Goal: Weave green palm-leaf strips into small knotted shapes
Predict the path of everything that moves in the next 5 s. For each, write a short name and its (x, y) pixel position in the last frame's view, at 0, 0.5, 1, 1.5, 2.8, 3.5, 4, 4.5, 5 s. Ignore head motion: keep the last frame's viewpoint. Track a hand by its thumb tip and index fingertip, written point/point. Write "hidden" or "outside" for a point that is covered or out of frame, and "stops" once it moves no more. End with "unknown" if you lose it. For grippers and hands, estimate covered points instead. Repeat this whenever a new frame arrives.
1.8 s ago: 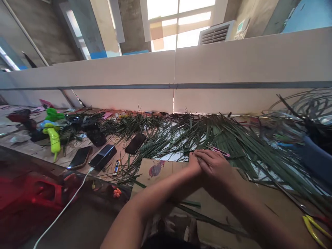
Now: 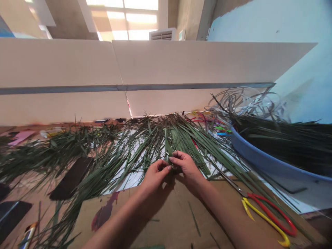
green palm-leaf strip weaving: (170, 165) (171, 173) (172, 177) (149, 176) (151, 161) (158, 160) (155, 159) (137, 174) (149, 170)
small pink clip: hidden hidden hidden (175, 158) (166, 160) hidden hidden (163, 155) (155, 164)
left hand: (174, 168)/(171, 170) (166, 189)/(166, 190) (171, 192)/(169, 190) (151, 155)/(150, 156) (152, 156)/(152, 161) (153, 161)/(152, 165) (154, 161)/(154, 165) (141, 151)/(142, 154) (146, 153)/(148, 151)
right hand: (169, 158)/(172, 158) (171, 158)/(171, 156) (168, 166)/(168, 161) (176, 157)/(173, 157) (164, 164)/(163, 164) (163, 160)/(165, 160) (157, 159)/(159, 162) (158, 157)/(160, 159) (147, 170)/(152, 169)

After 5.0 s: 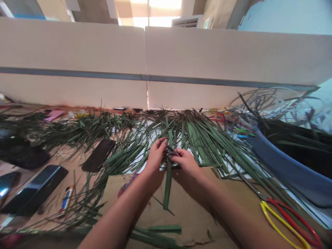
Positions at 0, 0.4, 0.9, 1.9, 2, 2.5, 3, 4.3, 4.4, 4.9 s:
green palm-leaf strip weaving: (169, 158) (183, 159) (180, 154) (179, 153) (179, 152) (180, 151) (179, 149) (184, 148) (186, 150) (181, 151)
small pink clip: (175, 153) (189, 146) (187, 148) (203, 154) (203, 155) (202, 155) (202, 155) hidden hidden (196, 150)
left hand: (169, 141)/(168, 140) (182, 161)/(181, 156) (180, 158)/(180, 156) (178, 153)/(178, 157) (178, 154)/(178, 158) (178, 155)/(177, 160) (175, 152)/(176, 156) (180, 155)/(181, 159) (181, 157)/(182, 161) (182, 154)/(179, 158)
right hand: (168, 157)/(172, 158) (182, 147)/(188, 151) (180, 147)/(182, 151) (180, 151)/(181, 154) (180, 151)/(182, 154) (181, 151)/(181, 154) (179, 152)/(178, 153) (187, 147)/(188, 148) (190, 144)/(192, 146) (203, 135)/(202, 137)

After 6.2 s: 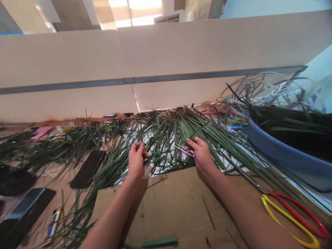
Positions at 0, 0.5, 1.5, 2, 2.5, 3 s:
green palm-leaf strip weaving: (151, 155) (172, 159) (169, 154) stops
small pink clip: (186, 151) (189, 152) (194, 155) stops
left hand: (146, 142)/(143, 146) (169, 152)/(166, 154) (168, 157)/(168, 162) (168, 156)/(168, 159) stops
right hand: (186, 139)/(191, 144) (173, 150)/(178, 154) (171, 156)/(172, 157) stops

